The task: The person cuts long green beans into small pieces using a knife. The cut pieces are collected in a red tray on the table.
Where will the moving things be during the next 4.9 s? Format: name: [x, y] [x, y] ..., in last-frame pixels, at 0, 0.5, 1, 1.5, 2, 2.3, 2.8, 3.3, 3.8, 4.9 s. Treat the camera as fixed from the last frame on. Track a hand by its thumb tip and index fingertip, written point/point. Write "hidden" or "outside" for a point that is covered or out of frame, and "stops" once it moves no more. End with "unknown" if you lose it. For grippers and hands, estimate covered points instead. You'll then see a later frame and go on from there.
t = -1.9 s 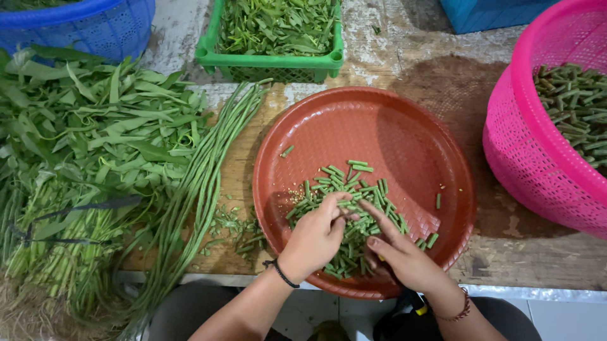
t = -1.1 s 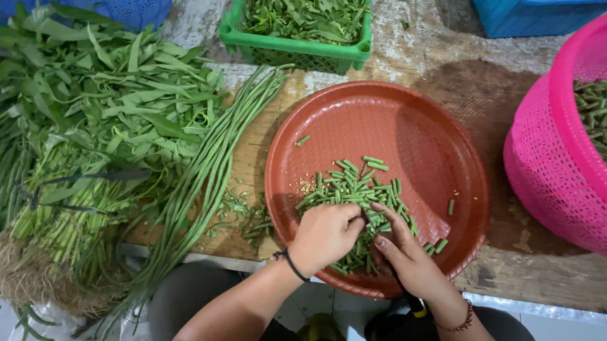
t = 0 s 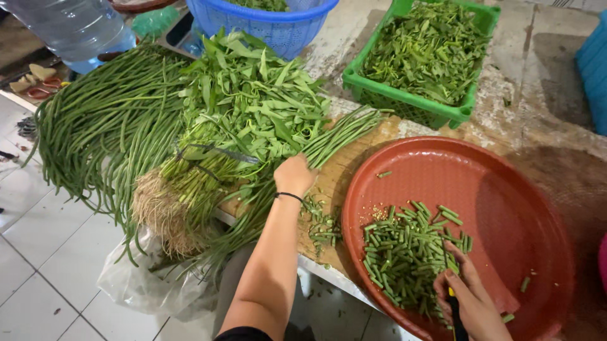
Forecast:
knife with black and yellow handle: [453, 301] [465, 323] outside outside [355, 294] [351, 274] [349, 284] [331, 275] [338, 264] [426, 337]
long green bean: [308, 159] [326, 165] [379, 340] outside [286, 283] [282, 275] [302, 232] [298, 226] [272, 269] [364, 262]
left hand: [318, 171]/[306, 168] [331, 167]/[328, 158] outside [376, 289]/[397, 284] [327, 231]/[334, 230] [316, 227]/[320, 229] [318, 233]/[320, 230] [302, 222]/[302, 219] [306, 225]/[314, 223] [371, 264]/[375, 264]
right hand: [447, 271]/[445, 247] [450, 286]/[449, 249] [419, 340]/[413, 304] outside/[327, 332] [340, 256]/[348, 222] [337, 242]/[333, 221] [330, 247]/[333, 219] [318, 227]/[314, 216] [322, 225]/[318, 208] [411, 293]/[407, 252]

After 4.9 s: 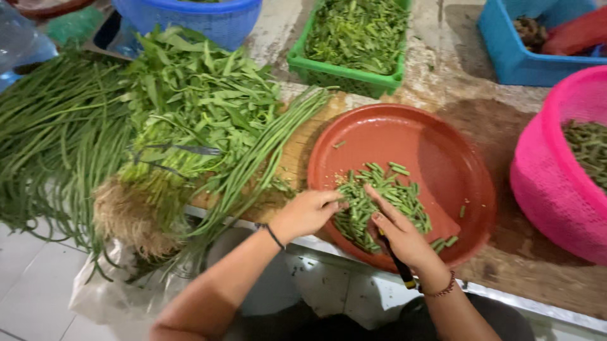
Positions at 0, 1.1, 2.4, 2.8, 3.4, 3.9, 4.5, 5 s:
knife with black and yellow handle: [389, 246] [414, 246] [418, 248] [416, 249] [416, 252] [415, 248] stops
long green bean: [334, 206] [381, 194] [383, 196] [382, 195] [382, 195] [380, 195] [377, 197] [386, 206]
left hand: [340, 205]/[343, 206] [385, 199]/[381, 207] [384, 202]/[389, 198] [385, 200]/[387, 199] [381, 200]/[383, 201] [381, 200]/[386, 197] [377, 201]/[379, 203] [385, 206]/[391, 204]
right hand: [373, 217]/[365, 189] [400, 217]/[405, 183] [405, 212]/[413, 182] [402, 217]/[400, 188] [400, 218]/[407, 185] [402, 217]/[395, 192] [398, 219]/[404, 184] [401, 213]/[401, 184]

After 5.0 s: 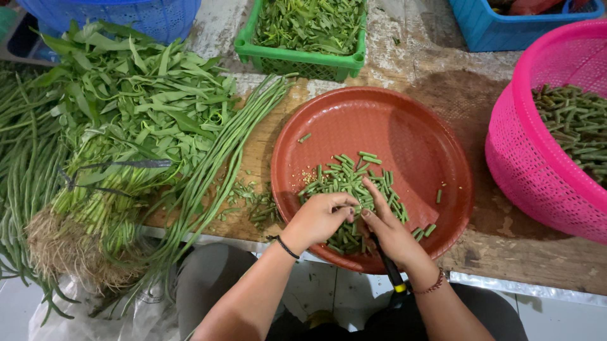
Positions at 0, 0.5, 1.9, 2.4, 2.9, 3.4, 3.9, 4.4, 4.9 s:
left hand: [347, 208]/[354, 204] [339, 206]/[344, 195] [345, 207]/[347, 202] [346, 210]/[351, 204] [342, 206]/[342, 201] [347, 204]/[347, 202] [348, 208]/[349, 208] [343, 207]/[350, 206] [342, 202]/[347, 199]
right hand: [363, 214]/[363, 180] [371, 209]/[365, 183] [369, 215]/[363, 186] [364, 219]/[368, 182] [364, 217]/[357, 187] [362, 218]/[370, 180] [362, 216]/[364, 185] [369, 224]/[358, 195] [371, 216]/[371, 182]

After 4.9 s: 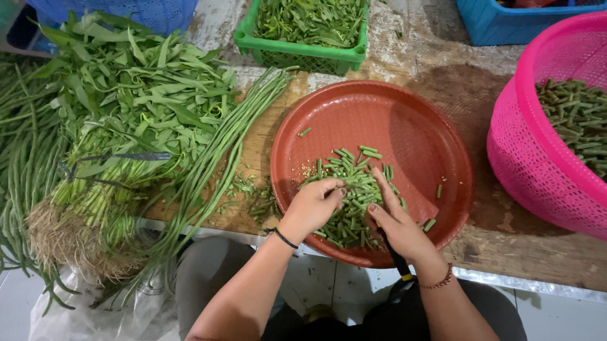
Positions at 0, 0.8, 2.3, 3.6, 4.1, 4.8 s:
long green bean: [341, 189] [345, 196] [350, 200] [340, 191] [345, 199] [340, 192]

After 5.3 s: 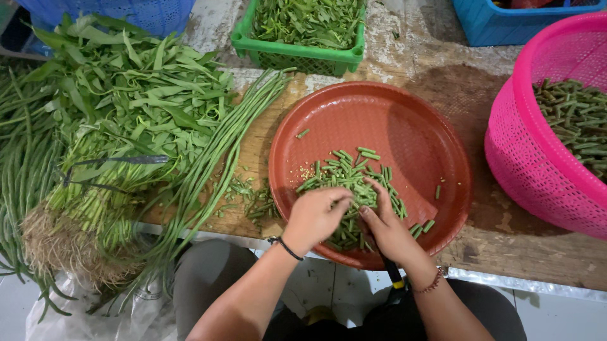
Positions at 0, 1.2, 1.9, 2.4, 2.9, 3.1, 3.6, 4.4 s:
knife with black and yellow handle: [381, 249] [377, 250] [386, 246] [383, 247] [365, 253] [349, 247] [274, 232] [348, 250]
long green bean: [345, 200] [347, 198] [342, 194] [343, 191] [333, 194] [322, 192] [238, 169] [311, 196]
left hand: [349, 200]/[351, 194] [349, 203]/[347, 206] [340, 199]/[346, 194] [339, 197]/[348, 189] [336, 199]/[332, 209] [322, 196]/[319, 205] [235, 174]/[245, 169] [308, 201]/[318, 200]
right hand: [362, 212]/[364, 181] [358, 214]/[361, 183] [369, 208]/[363, 182] [368, 211]/[371, 175] [349, 216]/[343, 191] [333, 210]/[328, 190] [251, 194]/[248, 188] [331, 213]/[332, 178]

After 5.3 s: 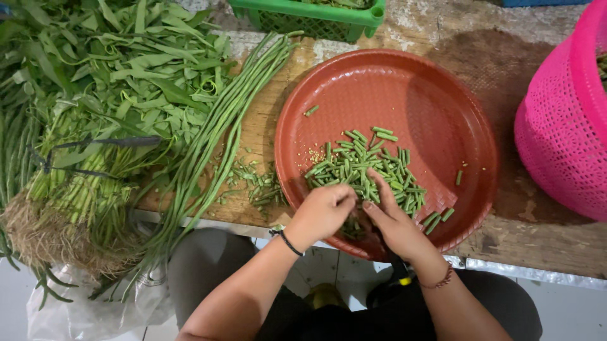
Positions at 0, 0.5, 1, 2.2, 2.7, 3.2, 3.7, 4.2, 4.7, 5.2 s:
knife with black and yellow handle: [387, 247] [395, 245] [388, 246] [390, 250] [384, 243] [382, 243] [398, 243] [423, 234] [422, 222] [472, 201]
pile of cut green bean pieces: [365, 181] [365, 181] [365, 181] [365, 181] [365, 181] [365, 181] [365, 181] [365, 181] [375, 183] [394, 183]
left hand: [351, 200]/[356, 197] [346, 195]/[350, 196] [352, 202]/[355, 204] [347, 197]/[352, 200] [344, 196]/[349, 201] [351, 199]/[353, 202] [320, 190]/[320, 189] [278, 174]/[273, 168] [363, 209]/[351, 163] [375, 208]/[372, 162]
right hand: [365, 210]/[365, 177] [373, 212]/[373, 172] [368, 208]/[370, 172] [367, 213]/[364, 179] [364, 218]/[363, 177] [365, 210]/[363, 190] [381, 206]/[379, 176] [410, 195]/[410, 160] [411, 187]/[406, 154] [454, 164]/[472, 134]

